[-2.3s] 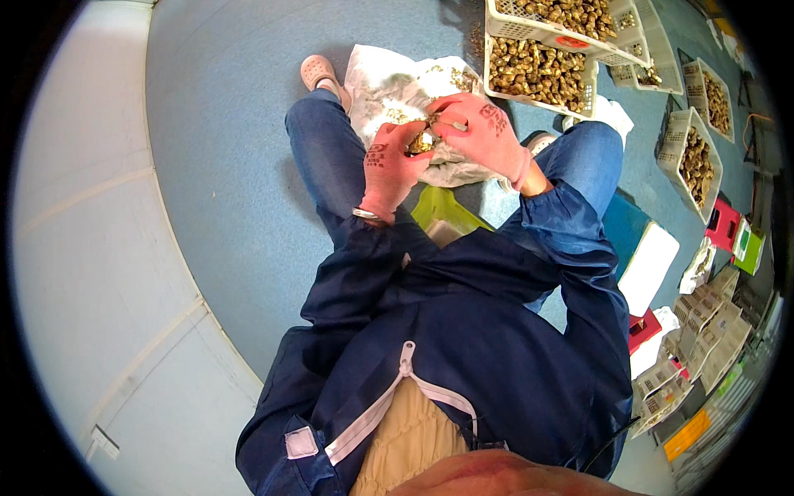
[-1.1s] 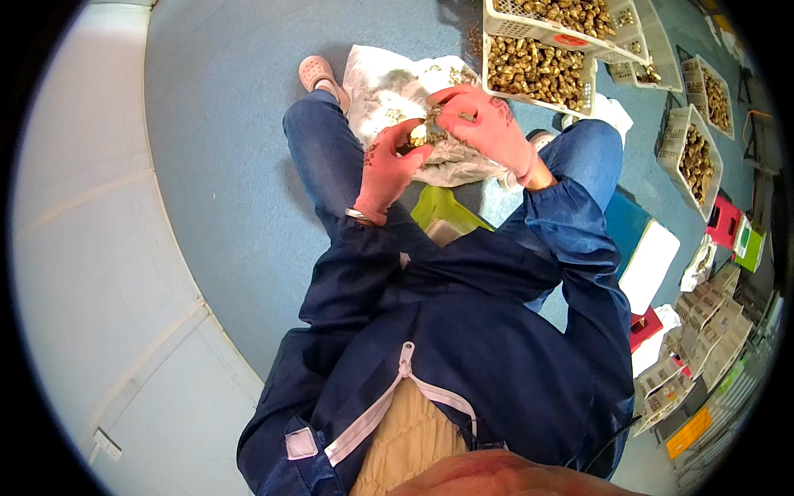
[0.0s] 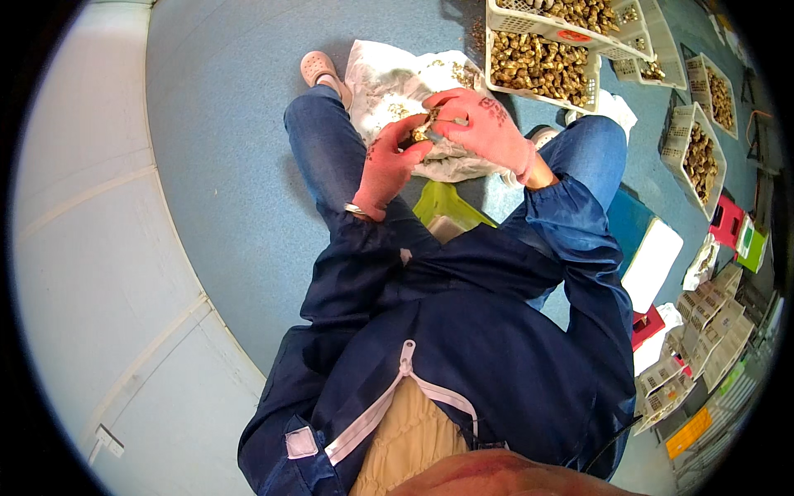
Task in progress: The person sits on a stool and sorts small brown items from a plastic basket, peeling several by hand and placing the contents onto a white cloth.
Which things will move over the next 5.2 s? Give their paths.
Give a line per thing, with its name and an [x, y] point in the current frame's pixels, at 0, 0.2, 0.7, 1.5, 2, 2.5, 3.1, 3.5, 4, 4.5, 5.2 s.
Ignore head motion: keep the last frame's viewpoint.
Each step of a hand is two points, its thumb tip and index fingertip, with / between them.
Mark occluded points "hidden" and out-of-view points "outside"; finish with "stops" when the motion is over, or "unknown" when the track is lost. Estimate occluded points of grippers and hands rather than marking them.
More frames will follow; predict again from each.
small metal peeling blade: [437, 118] [436, 117] [437, 114] [441, 107] [435, 115] [437, 110] [435, 110] [441, 99] [442, 96] [441, 97] [433, 107]
left hand: [427, 146]/[422, 118] [427, 145]/[423, 118] [422, 142]/[427, 120] [426, 142]/[427, 120] [419, 135]/[423, 118] [417, 133]/[422, 115] [411, 130]/[421, 116] [400, 126]/[420, 115] stops
right hand: [443, 131]/[442, 128] [443, 129]/[442, 124] [446, 123]/[440, 120] [446, 119]/[445, 116] [444, 123]/[443, 121] [442, 123]/[443, 119] [445, 119]/[441, 112] stops

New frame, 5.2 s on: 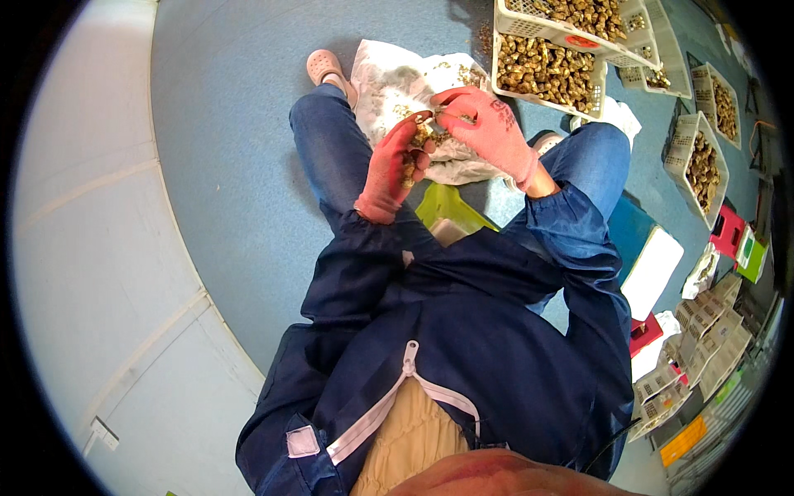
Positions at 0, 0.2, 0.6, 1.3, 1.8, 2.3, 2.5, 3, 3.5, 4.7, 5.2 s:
left hand: [408, 124]/[428, 115] [410, 124]/[428, 115] [409, 127]/[428, 116] [405, 128]/[401, 140] [406, 129]/[399, 142] [405, 131]/[401, 142] [405, 131]/[402, 142] [404, 129]/[420, 132] [404, 130]/[406, 140] [403, 127]/[422, 126] [400, 128]/[399, 144]

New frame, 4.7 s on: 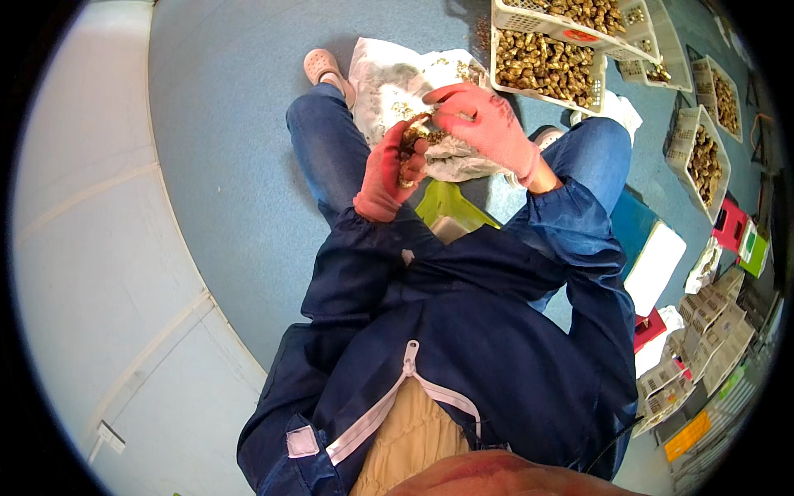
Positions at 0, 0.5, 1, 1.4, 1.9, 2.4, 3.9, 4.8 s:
small brown bulb: [414, 131] [414, 131] [415, 125] [421, 127] [686, 76] hidden hidden hidden
small brown bulb: [406, 181] [401, 183] [395, 182] [413, 161] [434, 137] [443, 120] [445, 133] [436, 138]
small metal peeling blade: [435, 109] [438, 108] [446, 95] [596, 66] [697, 70] [482, 110] [461, 118] [450, 123]
left hand: [402, 124]/[421, 123] [399, 126]/[398, 142] [399, 126]/[396, 137] [409, 122]/[422, 107] [415, 119]/[436, 110] [428, 124]/[439, 97] [444, 154]/[451, 129] [435, 149]/[440, 127]
right hand: [446, 123]/[441, 119] [448, 124]/[441, 119] [450, 113]/[446, 107] [435, 117]/[425, 121] [701, 77]/[692, 67] [499, 103]/[488, 104] [474, 122]/[471, 117] [464, 135]/[462, 129]

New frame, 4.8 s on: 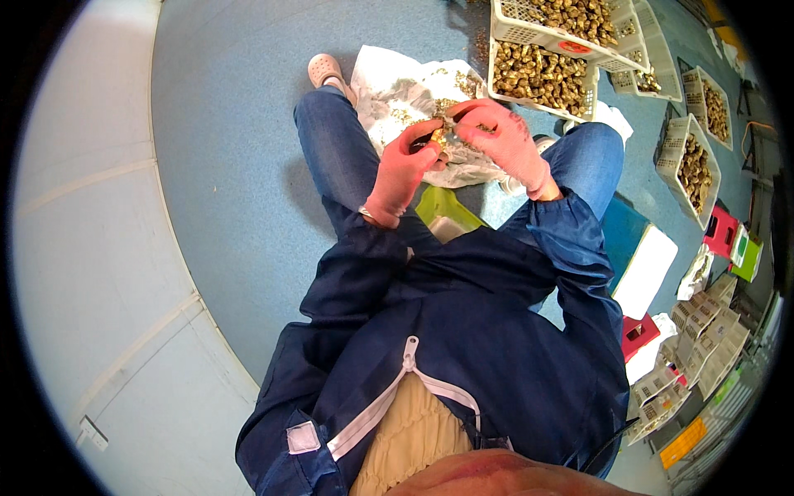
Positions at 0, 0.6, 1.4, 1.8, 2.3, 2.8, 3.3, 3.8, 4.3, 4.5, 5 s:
left hand: [436, 146]/[441, 127] [434, 149]/[435, 129] [434, 149]/[435, 129] [432, 149]/[432, 129] [431, 147]/[432, 128] [431, 141]/[433, 123] [430, 153]/[442, 134] [432, 163]/[435, 153] [426, 149]/[434, 129] [425, 150]/[434, 131] [431, 146]/[437, 126]

